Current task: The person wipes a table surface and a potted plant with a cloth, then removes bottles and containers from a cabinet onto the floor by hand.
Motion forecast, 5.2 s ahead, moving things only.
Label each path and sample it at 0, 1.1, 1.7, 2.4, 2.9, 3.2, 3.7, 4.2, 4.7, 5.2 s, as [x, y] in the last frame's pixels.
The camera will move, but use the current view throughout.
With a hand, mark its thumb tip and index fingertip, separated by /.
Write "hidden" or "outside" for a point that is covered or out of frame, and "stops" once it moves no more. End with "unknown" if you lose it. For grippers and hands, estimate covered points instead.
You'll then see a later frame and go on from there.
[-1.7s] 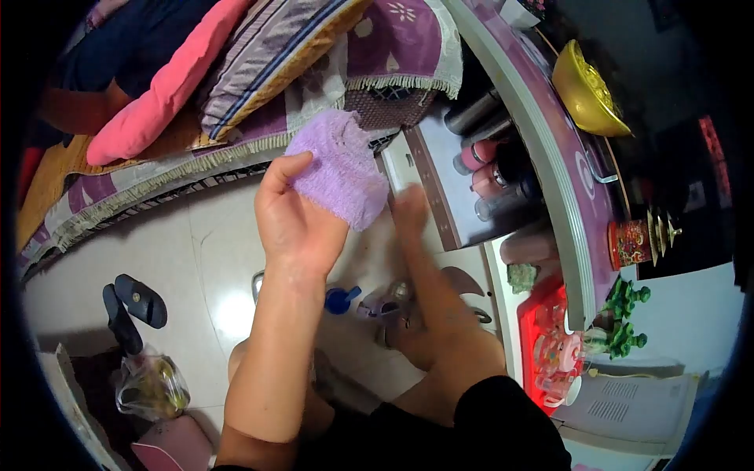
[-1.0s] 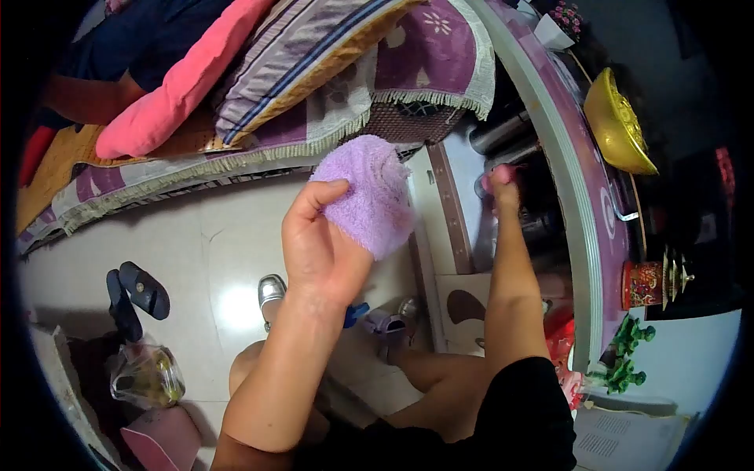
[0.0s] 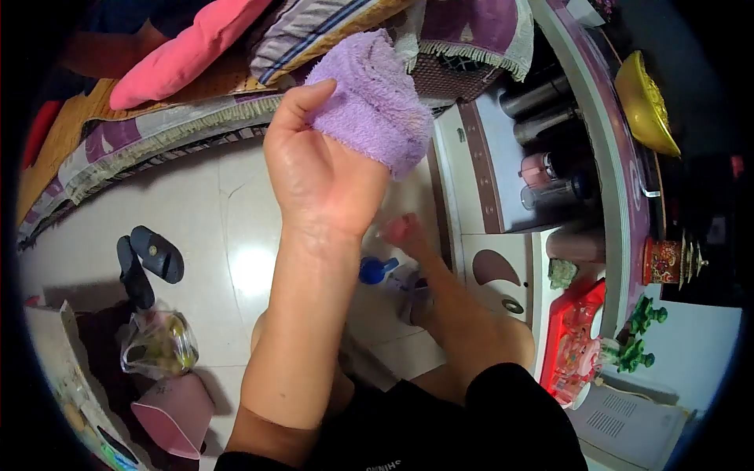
purple cloth: hidden [411, 113] [408, 111] [401, 121] [394, 105] [410, 116] [416, 118] [418, 123] [422, 124] [414, 123]
clear bottle with pink cap: [397, 228] [390, 242] stops
clear bottle with blue-rimmed lid: [554, 193] [554, 193] [549, 191] [470, 162] [401, 196] [393, 204] stops
pink bottle with silver lid: [538, 170] [538, 170] [538, 170] [538, 170] [538, 170] [538, 170] [538, 170] [537, 169] [536, 151] [430, 181]
right hand: [387, 234]/[398, 217] [519, 173]/[532, 188] [542, 166]/[547, 180] [442, 171]/[469, 159] [383, 201]/[405, 182] [377, 212]/[398, 188] [394, 220]/[401, 200] [536, 164]/[523, 163] [525, 163]/[513, 167] [433, 193]/[427, 206]

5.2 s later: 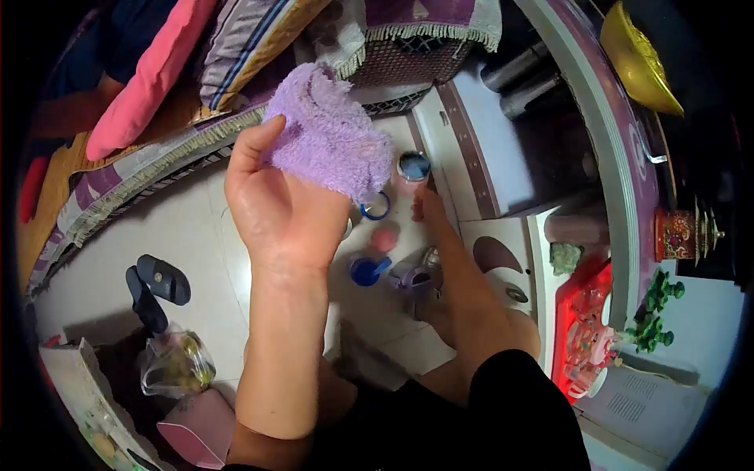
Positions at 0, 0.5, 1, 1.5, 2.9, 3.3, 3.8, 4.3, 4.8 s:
purple cloth: [329, 132] [361, 140] [397, 131] [391, 130] [344, 122] [251, 126] [268, 118] [299, 121] [321, 137]
pink bottle with silver lid: [411, 173] [411, 210] [414, 220] stops
steel thermos with strap: [531, 94] [531, 94] [531, 94] [531, 94] [525, 94] [417, 95] hidden hidden hidden
left hand: [270, 124]/[299, 82] [313, 124]/[340, 89] [359, 113]/[386, 84] [346, 112]/[376, 80] [296, 110]/[328, 73] [205, 123]/[226, 80] [224, 119]/[249, 74] [247, 118]/[271, 74] [273, 133]/[297, 94]
right hand: [420, 183]/[416, 198] [413, 227]/[414, 235] [411, 247]/[409, 250] [428, 228]/[437, 222] [525, 82]/[546, 84] [410, 115]/[463, 87] [329, 167]/[348, 144] [333, 179]/[345, 159] [455, 74]/[473, 72]

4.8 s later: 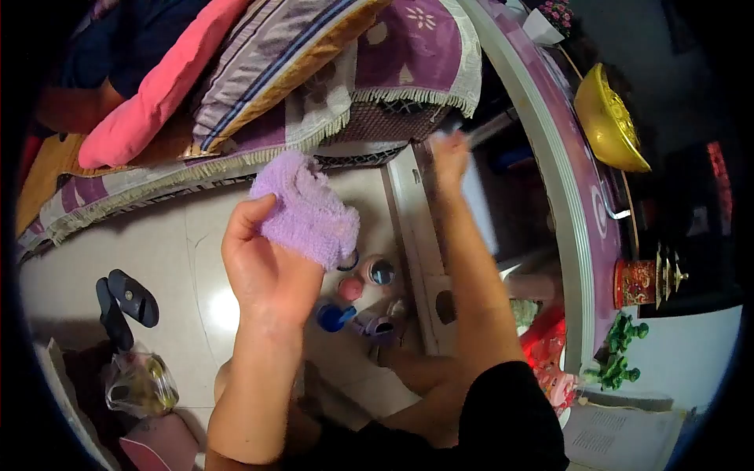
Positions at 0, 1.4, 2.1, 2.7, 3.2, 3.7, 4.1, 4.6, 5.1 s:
purple cloth: [306, 210] [212, 190] [259, 185] [276, 190] [347, 208] [367, 211] [323, 214] [256, 203] [285, 186]
dark steel thermos: [488, 127] [394, 174] [347, 199] stops
dark blue thermos: [514, 158] [514, 158] [514, 158] [514, 158] [514, 158] [505, 152] [484, 149] [387, 220] [381, 223]
left hand: [265, 202]/[288, 166] [167, 188]/[186, 140] [213, 178]/[236, 139] [233, 183]/[256, 145] [314, 202]/[338, 176] [337, 205]/[356, 187] [286, 204]/[315, 172] [212, 194]/[232, 153] [237, 180]/[263, 142]
right hand: [431, 137]/[448, 136] [392, 183]/[419, 163] [331, 224]/[349, 198] [375, 210]/[376, 203] [513, 153]/[524, 158] [505, 141]/[521, 142] [463, 163]/[499, 156] [387, 223]/[414, 203] [371, 237]/[391, 220]

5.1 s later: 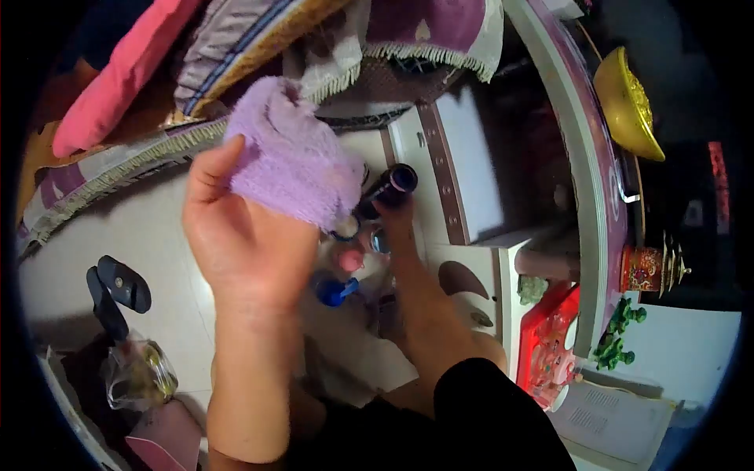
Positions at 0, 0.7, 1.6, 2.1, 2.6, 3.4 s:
purple cloth: [292, 154] [295, 162] [315, 195] stops
left hand: [227, 149]/[262, 96] [225, 152]/[262, 103] [250, 191]/[307, 149] [254, 200]/[292, 169] [257, 204]/[297, 169] [278, 198]/[321, 168]
right hand: [373, 204]/[395, 186] [379, 215]/[392, 198] [481, 179]/[484, 174] [498, 180]/[501, 178] [510, 185]/[514, 184] [540, 166]/[547, 164]

